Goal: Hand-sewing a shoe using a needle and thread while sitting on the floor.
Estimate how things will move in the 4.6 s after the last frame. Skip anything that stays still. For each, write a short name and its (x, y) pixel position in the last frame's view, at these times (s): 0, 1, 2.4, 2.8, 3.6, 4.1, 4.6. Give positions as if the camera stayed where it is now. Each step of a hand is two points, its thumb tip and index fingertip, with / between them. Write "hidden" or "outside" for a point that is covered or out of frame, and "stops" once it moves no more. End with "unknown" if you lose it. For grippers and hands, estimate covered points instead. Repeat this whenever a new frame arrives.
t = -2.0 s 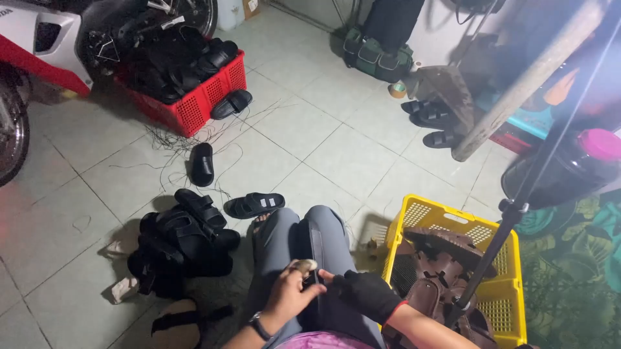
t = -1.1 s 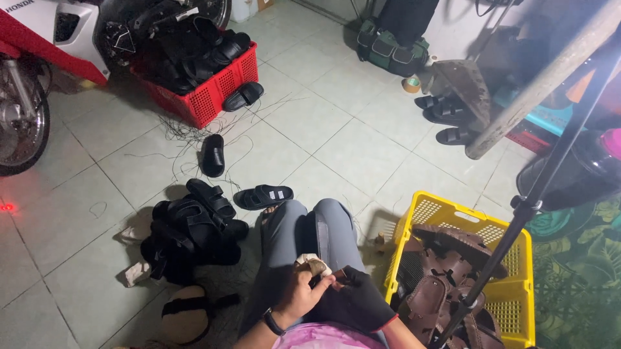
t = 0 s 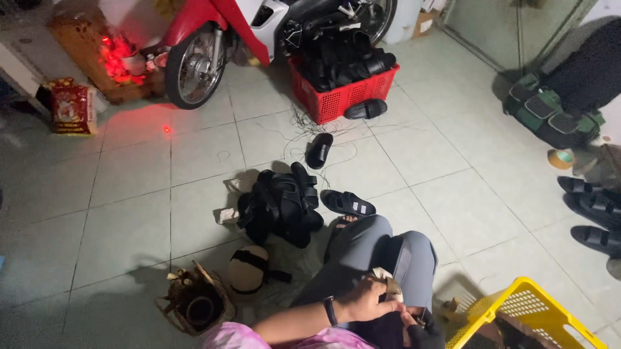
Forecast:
sewing awl needle: hidden hidden (400, 296) (422, 289) (392, 282) (393, 282) (397, 287)
left hand: (403, 307)/(397, 298) (413, 318)/(412, 319) (378, 293)/(371, 281) (365, 270)/(362, 265) (384, 306)/(385, 260) (387, 309)/(387, 263) (382, 307)/(387, 266)
right hand: (404, 312)/(404, 315) (397, 314)/(399, 310) (395, 297)/(396, 297) (417, 289)/(424, 288) (402, 301)/(396, 280) (405, 305)/(395, 280) (403, 306)/(402, 292)

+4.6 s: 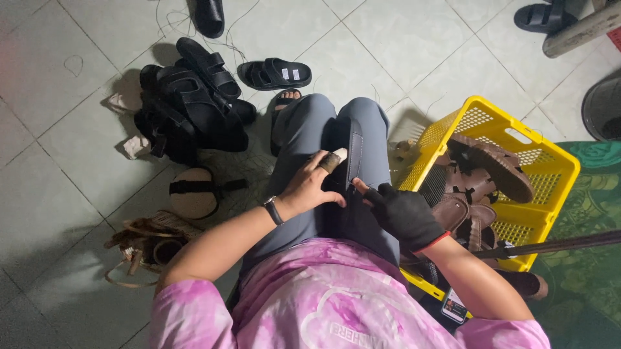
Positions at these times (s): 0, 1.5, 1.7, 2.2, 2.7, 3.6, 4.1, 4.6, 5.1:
black sandal with stitched sole: (347, 173) (349, 175) (350, 167) (342, 158) (340, 164) (346, 172) stops
sewing awl needle: (355, 186) (376, 201) (385, 188) (377, 200) (371, 196) (361, 189) (377, 178) (350, 180) (348, 179)
left hand: (344, 207)/(339, 161) (348, 204)/(345, 186) (369, 197)/(362, 193) (352, 183)/(357, 188) (357, 204)/(336, 172) (344, 197)/(331, 178) (292, 150)/(275, 139) (349, 206)/(333, 149) (346, 205)/(334, 149)
right hand: (366, 205)/(362, 190) (375, 216)/(371, 201) (385, 194)/(385, 175) (381, 204)/(380, 201) (493, 161)/(511, 146) (359, 192)/(359, 188) (377, 199)/(377, 172) (363, 196)/(353, 177) (363, 196)/(350, 176)

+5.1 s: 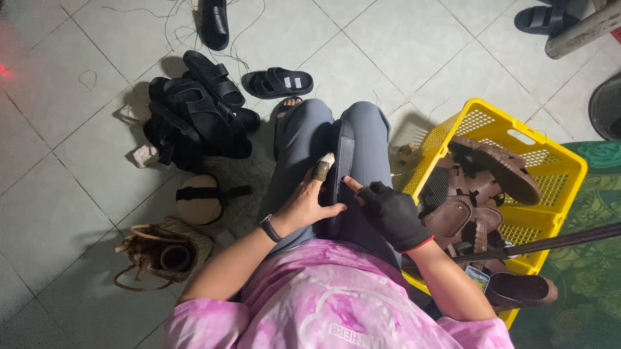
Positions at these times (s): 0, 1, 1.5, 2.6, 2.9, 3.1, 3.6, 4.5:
sewing awl needle: (345, 181) (351, 183) (352, 182) (372, 189) (365, 191) (363, 192) (370, 184) (366, 175)
thin dark sewing thread: hidden hidden hidden (360, 188) (357, 191) (355, 193) (342, 190) hidden
left hand: (344, 207)/(332, 152) (346, 207)/(337, 150) (346, 207)/(339, 155) (360, 194)/(348, 169) (352, 194)/(342, 198) (354, 201)/(345, 202) (341, 196)/(325, 196) (346, 172)/(342, 133)
right hand: (360, 198)/(347, 178) (352, 195)/(349, 175) (360, 198)/(354, 182) (385, 213)/(381, 198) (376, 211)/(370, 195) (372, 204)/(368, 194) (374, 191)/(384, 165) (374, 200)/(370, 169)

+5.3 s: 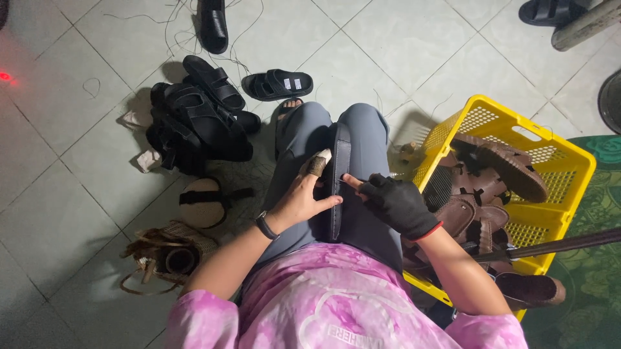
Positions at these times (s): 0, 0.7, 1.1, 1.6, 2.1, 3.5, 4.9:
sewing awl needle: (345, 180) (347, 182) (355, 184) (348, 181) (348, 179) (370, 178) (359, 182)
thin dark sewing thread: hidden hidden hidden hidden (337, 177) (363, 186) hidden
left hand: (344, 200)/(329, 150) (344, 199)/(335, 152) (348, 202)/(338, 154) (341, 202)/(334, 154) (331, 193)/(327, 188) (359, 186)/(354, 183) (352, 198)/(345, 171)
right hand: (359, 192)/(350, 179) (356, 194)/(348, 173) (361, 197)/(352, 176) (360, 195)/(348, 177) (355, 191)/(357, 181) (374, 193)/(376, 181) (351, 186)/(354, 188)

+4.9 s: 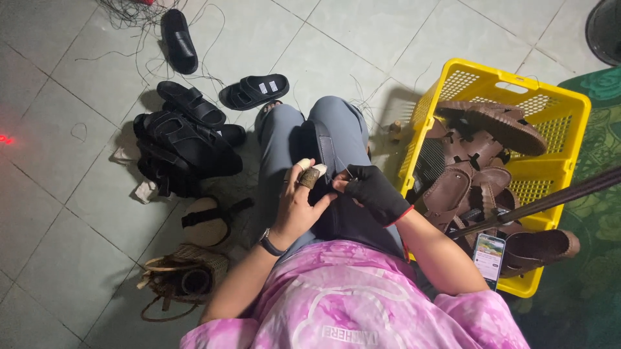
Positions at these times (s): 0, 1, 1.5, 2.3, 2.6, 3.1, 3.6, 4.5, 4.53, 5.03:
black sandal with stitched sole: (322, 171) (320, 165) (324, 178) (322, 178) stops
sewing awl needle: (340, 177) (352, 190) (355, 180) (358, 163) (334, 168) (327, 185) (321, 180) (327, 182) (328, 182) (319, 173)
thin dark sewing thread: hidden hidden (322, 180) hidden hidden hidden hidden (316, 174) (316, 174) (304, 188)
left hand: (335, 195)/(322, 170) (347, 203)/(340, 201) (325, 186)/(314, 191) (278, 125)/(261, 118) (337, 198)/(304, 139) (332, 212)/(305, 160) (320, 204)/(305, 155) (325, 206)/(305, 150) (326, 206)/(303, 150) (311, 203)/(299, 201)
right hand: (332, 183)/(336, 184) (345, 196)/(345, 176) (359, 162)/(362, 132) (354, 175)/(353, 158) (332, 183)/(330, 160) (342, 201)/(333, 178) (340, 191)/(322, 174) (336, 192)/(326, 172) (337, 191)/(329, 172) (328, 190)/(331, 176)

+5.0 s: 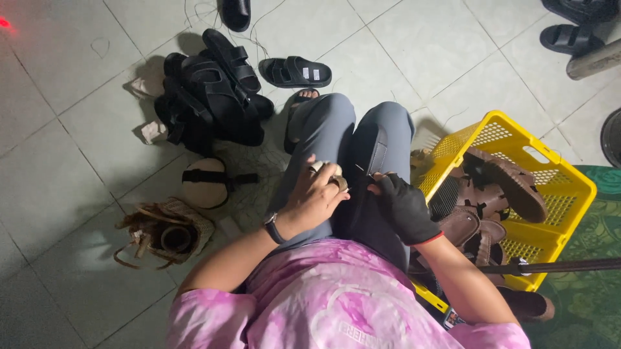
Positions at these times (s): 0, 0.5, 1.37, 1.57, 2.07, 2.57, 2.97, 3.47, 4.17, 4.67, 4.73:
sewing awl needle: (364, 172) (369, 173) (431, 170) (412, 174) (373, 183) (373, 171) (375, 168) (372, 170) (363, 166) (401, 177) (386, 188)
thin dark sewing thread: (351, 180) (356, 172) (405, 173) (390, 166) (356, 152) hidden hidden hidden (356, 161) (388, 172) (381, 182)
left hand: (354, 197)/(341, 191) (350, 176)/(350, 159) (370, 198)/(362, 189) (364, 193)/(343, 169) (360, 98)/(372, 115) (356, 151)/(352, 123) (365, 195)/(359, 145) (359, 193)/(361, 145) (351, 163)/(354, 156) (371, 177)/(367, 175) (364, 178)/(360, 182)
right hand: (367, 190)/(374, 177) (377, 193)/(373, 172) (513, 178)/(513, 167) (442, 170)/(434, 147) (375, 186)/(374, 181) (382, 192)/(379, 167) (387, 188)/(382, 172) (389, 187)/(381, 173) (374, 179)/(372, 162) (400, 209)/(398, 193) (400, 213)/(400, 201)

